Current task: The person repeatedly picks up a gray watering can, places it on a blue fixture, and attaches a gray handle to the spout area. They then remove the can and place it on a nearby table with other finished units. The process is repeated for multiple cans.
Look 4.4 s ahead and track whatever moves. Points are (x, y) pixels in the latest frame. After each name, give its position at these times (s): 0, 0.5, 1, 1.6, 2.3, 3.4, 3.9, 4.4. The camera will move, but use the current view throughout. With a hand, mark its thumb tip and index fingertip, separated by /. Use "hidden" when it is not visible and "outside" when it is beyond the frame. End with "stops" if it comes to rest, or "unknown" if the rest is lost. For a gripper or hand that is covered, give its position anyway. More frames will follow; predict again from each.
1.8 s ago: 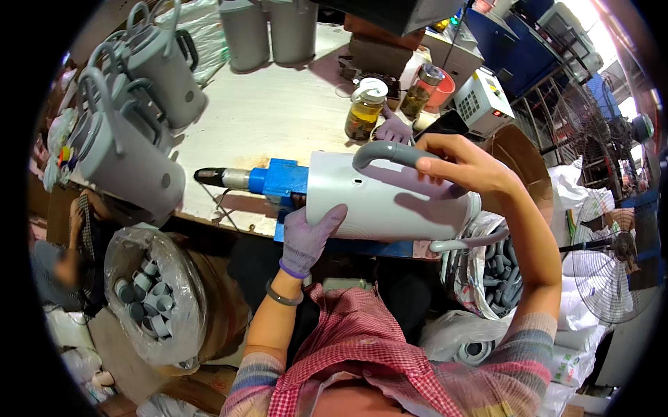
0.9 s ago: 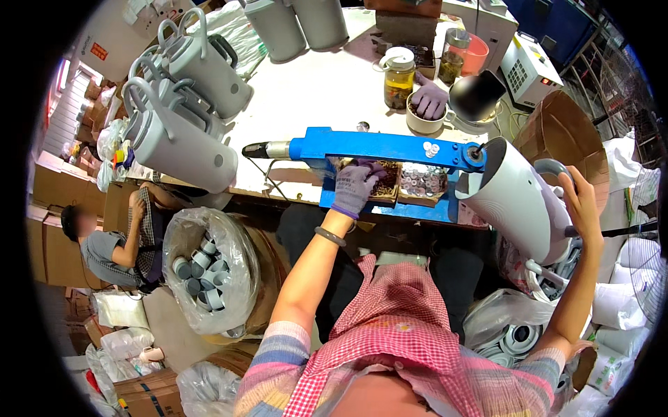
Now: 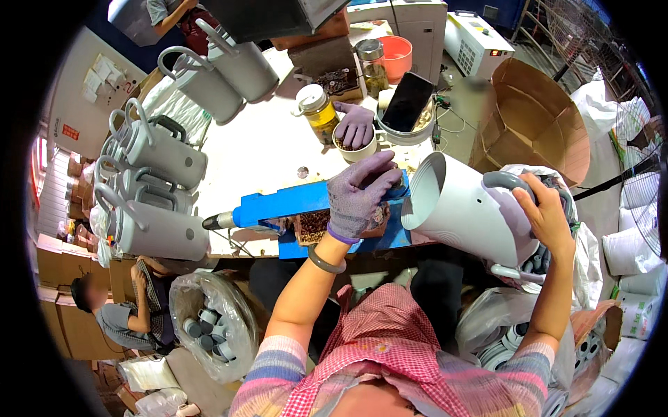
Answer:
gray plastic jug body: (470, 212) (471, 203) (469, 208) (466, 224) (467, 211) (417, 183) (414, 185) (407, 182)
dark gray side handle: (511, 183) (510, 178) (508, 184) (509, 195) (507, 184) (416, 153) (412, 163) (413, 167)
left hand: (395, 178)/(389, 154) (396, 180)/(390, 163) (361, 188)/(334, 154) (323, 217)/(317, 199) (393, 183)/(399, 165) (369, 175)/(379, 185) (373, 178)/(378, 183) (376, 183)/(381, 188)
right hand: (516, 191)/(517, 184) (517, 186)/(517, 181) (511, 192)/(512, 185) (512, 202)/(518, 208) (508, 190)/(513, 190) (402, 148)/(429, 150) (404, 150)/(432, 158) (412, 155)/(436, 161)

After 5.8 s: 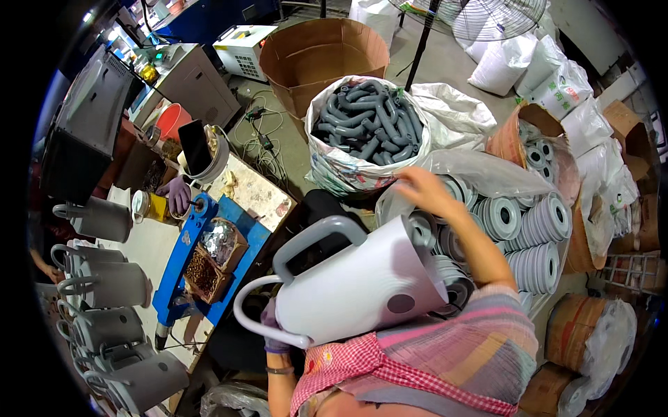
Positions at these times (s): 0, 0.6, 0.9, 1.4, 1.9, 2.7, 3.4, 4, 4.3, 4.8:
gray plastic jug body: (355, 287) (325, 282) (262, 337) (282, 352) (288, 352) (252, 389) (185, 411) (144, 370) (135, 363) (138, 370)
round gray base cap: hidden (453, 204) (359, 305) (341, 284) (285, 285) (239, 315) (207, 385) (184, 357) (174, 352) (168, 362)
dark gray side handle: (313, 231) (278, 249) (204, 336) (226, 372) (219, 349) (213, 411) (163, 393) (122, 343) (112, 337) (116, 341)
left hand: (275, 300)/(285, 291) (262, 322)/(260, 308) (226, 404)/(221, 393) outside/(264, 416) (263, 410)/(255, 400) outside outside (103, 373)/(103, 377) (88, 357)/(92, 364) (149, 387)/(138, 391)
right hand: (396, 193)/(401, 178) (478, 195)/(464, 184) (375, 304)/(358, 301) (328, 298)/(311, 283) (302, 360)/(251, 335) (177, 309)/(167, 312) (174, 362)/(173, 359) outside (78, 351)/(67, 343) (50, 196)/(62, 205)

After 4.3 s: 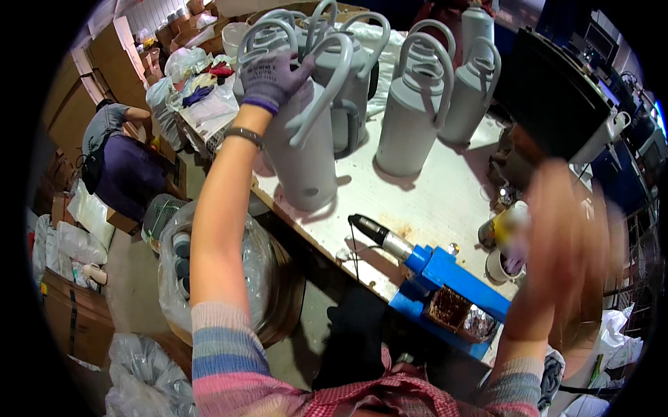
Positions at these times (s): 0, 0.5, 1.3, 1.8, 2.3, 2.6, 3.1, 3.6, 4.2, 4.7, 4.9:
gray plastic jug body: (410, 123) (444, 142) (460, 388) (539, 393) (518, 388) (511, 377) (502, 375) (518, 374) (509, 371) (511, 366) (514, 343)
left hand: (311, 59)/(293, 59) (308, 223)/(283, 177) (445, 383)/(452, 374) (442, 304)/(445, 294) (439, 300)/(438, 294) (493, 328)/(499, 316) (531, 323)/(532, 314) (485, 323)/(504, 303) (531, 327)/(537, 317) (527, 329)/(535, 308) (515, 329)/(520, 310)
right hand: (541, 219)/(544, 161) (590, 126)/(583, 151) outside/(533, 405) outside/(538, 416) outside/(537, 408) outside/(537, 410) outside/(535, 408) outside/(540, 414) outside/(540, 410) (554, 404)/(556, 394) (574, 377)/(573, 363)

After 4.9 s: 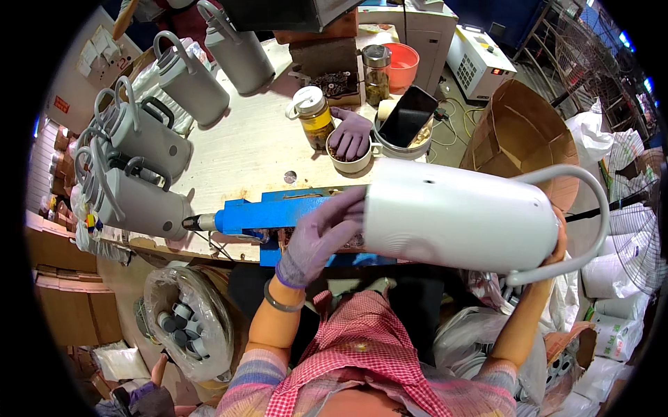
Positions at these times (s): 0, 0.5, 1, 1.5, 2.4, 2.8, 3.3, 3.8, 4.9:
gray plastic jug body: (457, 217) (336, 209) (334, 206) (333, 208) (332, 215) (330, 204) (325, 197) (332, 199) (331, 208)
dark gray side handle: hidden hidden hidden hidden hidden hidden (551, 249) (548, 266) (323, 135)
left hand: (355, 225)/(359, 196) (253, 231)/(264, 236) (250, 233)/(260, 230) (251, 242)/(257, 242) (243, 234)/(248, 223) (243, 216)/(248, 205) (239, 217)/(246, 204) (246, 217)/(253, 204) (273, 214)/(276, 210)
right hand: (562, 226)/(549, 207) (447, 202)/(437, 177) (445, 200)/(432, 177) (445, 204)/(434, 180) (485, 214)/(495, 193) (527, 237)/(533, 229) (540, 256)/(548, 243) (563, 251)/(551, 252) (340, 134)/(353, 153)

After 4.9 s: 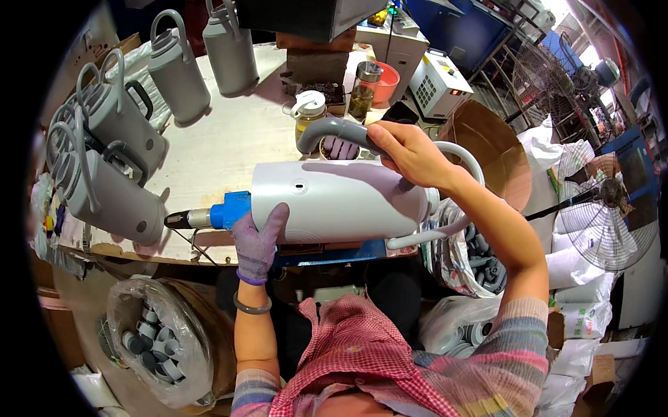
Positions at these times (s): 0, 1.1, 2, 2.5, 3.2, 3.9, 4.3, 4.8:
gray plastic jug body: (339, 201) (329, 201) (427, 227) (443, 219) (440, 210) (441, 223) (435, 227) (436, 217)
dark gray side handle: (350, 130) (342, 160) (460, 181) (473, 188) (464, 188) (468, 196) stops
left hand: (283, 207)/(279, 205) (290, 211)/(284, 204) (303, 225)/(298, 218) (361, 211)/(358, 201) (397, 196)/(397, 184) (330, 213)/(331, 204) (309, 209)/(305, 204) (390, 189)/(398, 176)
right hand: (371, 129)/(370, 149) (362, 165)/(361, 159) (466, 191)/(466, 181) (479, 197)/(479, 188) (468, 196)/(469, 188) (472, 205)/(473, 198) (473, 209)/(473, 203) (475, 207)/(477, 209)

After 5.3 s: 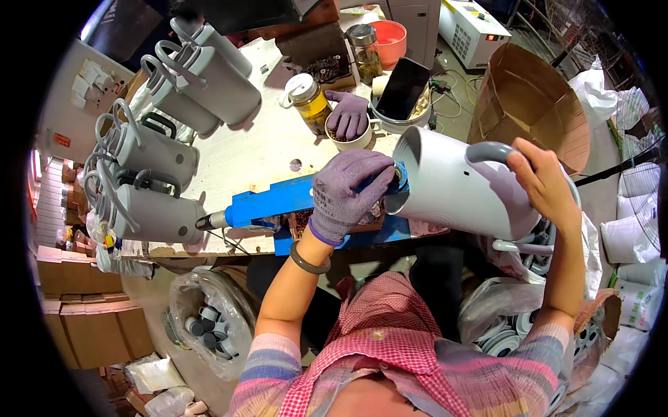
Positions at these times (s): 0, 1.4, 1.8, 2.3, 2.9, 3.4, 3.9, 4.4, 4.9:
gray plastic jug body: (464, 188) (410, 182) (400, 178) (394, 173) (400, 176) (549, 345) (466, 302) (434, 290) (336, 325)
dark gray side handle: (497, 153) (420, 150) (428, 150) (418, 158) (423, 149) (555, 260) (476, 245) (440, 238) (325, 235)
round gray base cap: hidden hidden hidden hidden hidden hidden hidden (540, 333) (440, 338)
left hand: (389, 178)/(389, 158) (365, 171)/(370, 177) (373, 177)/(378, 177) (385, 191)/(382, 170) (375, 174)/(381, 168) (437, 308)/(452, 299) (401, 284)/(409, 277) (353, 283)/(364, 279) (245, 306)/(258, 297)
right hand: (505, 158)/(516, 165) (414, 150)/(445, 146) (423, 150)/(450, 147) (403, 151)/(431, 155) (404, 146)/(435, 150) (548, 268)/(550, 262) (514, 316)/(534, 309) (549, 351)/(547, 336) (423, 383)/(447, 346)

